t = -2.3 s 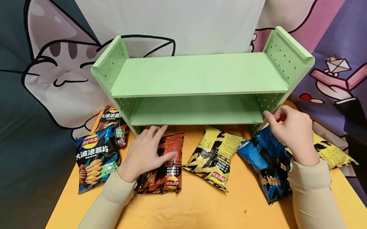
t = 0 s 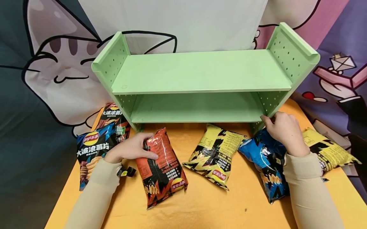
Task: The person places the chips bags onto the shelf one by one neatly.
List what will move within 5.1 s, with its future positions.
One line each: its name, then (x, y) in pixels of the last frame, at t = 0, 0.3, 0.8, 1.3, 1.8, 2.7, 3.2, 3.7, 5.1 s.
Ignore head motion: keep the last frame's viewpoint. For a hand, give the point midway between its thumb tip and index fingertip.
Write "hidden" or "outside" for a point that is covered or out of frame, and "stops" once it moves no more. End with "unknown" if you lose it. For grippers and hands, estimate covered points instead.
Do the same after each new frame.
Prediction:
red chips bag: (161, 167) (156, 159) (154, 145) (159, 152) (163, 160) (163, 160) (162, 161) (163, 162) (161, 159)
left hand: (159, 147) (144, 151) (142, 150) (157, 159) (161, 177) (147, 150) (151, 149) (153, 155) (151, 151)

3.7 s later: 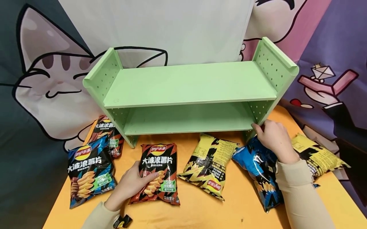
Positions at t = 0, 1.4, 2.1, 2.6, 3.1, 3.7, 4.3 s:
red chips bag: (157, 173) (154, 169) (138, 137) (136, 86) (139, 76) (140, 77) (137, 77)
left hand: (147, 166) (144, 161) (120, 129) (119, 74) (121, 60) (126, 59) (125, 56)

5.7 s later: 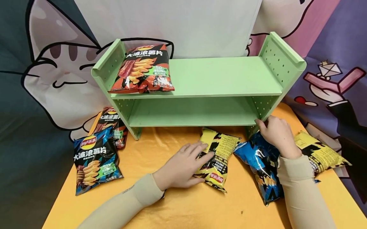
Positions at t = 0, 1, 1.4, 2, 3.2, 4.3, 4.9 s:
yellow chips bag: (213, 158) (215, 157) (214, 157) (213, 156) (190, 165) (188, 159) (194, 157)
left hand: (210, 168) (213, 164) (210, 164) (196, 157) (171, 151) (170, 165) (185, 149)

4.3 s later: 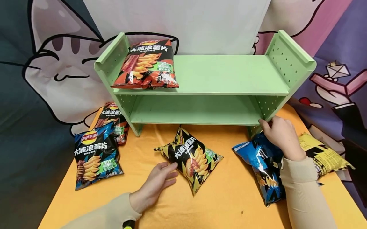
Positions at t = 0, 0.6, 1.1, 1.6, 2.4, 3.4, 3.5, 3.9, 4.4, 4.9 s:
yellow chips bag: (190, 158) (195, 156) (207, 157) (213, 161) (215, 165) (232, 79) (228, 71) (213, 58) (203, 62) (202, 62)
left hand: (171, 164) (187, 147) (200, 149) (204, 154) (207, 158) (219, 71) (217, 61) (205, 47) (199, 49) (196, 49)

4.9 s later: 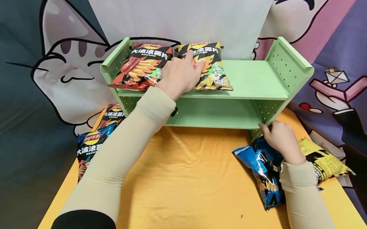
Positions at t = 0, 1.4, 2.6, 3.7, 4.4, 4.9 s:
blue chips bag: (266, 170) (266, 170) (266, 170) (269, 171) (273, 172) (268, 179)
left hand: (197, 54) (150, 96) (129, 106) stops
right hand: (266, 129) (266, 128) (265, 128) (263, 129) (269, 143) (262, 156)

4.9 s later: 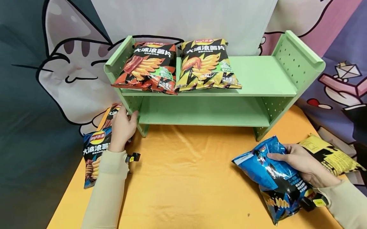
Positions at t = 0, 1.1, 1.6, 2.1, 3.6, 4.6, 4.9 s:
blue chips bag: (275, 178) (219, 156) (209, 162) (217, 164) (216, 159) (214, 160) (217, 163)
right hand: (269, 155) (229, 161) (212, 175) (229, 189) (223, 149) (221, 151) (223, 155)

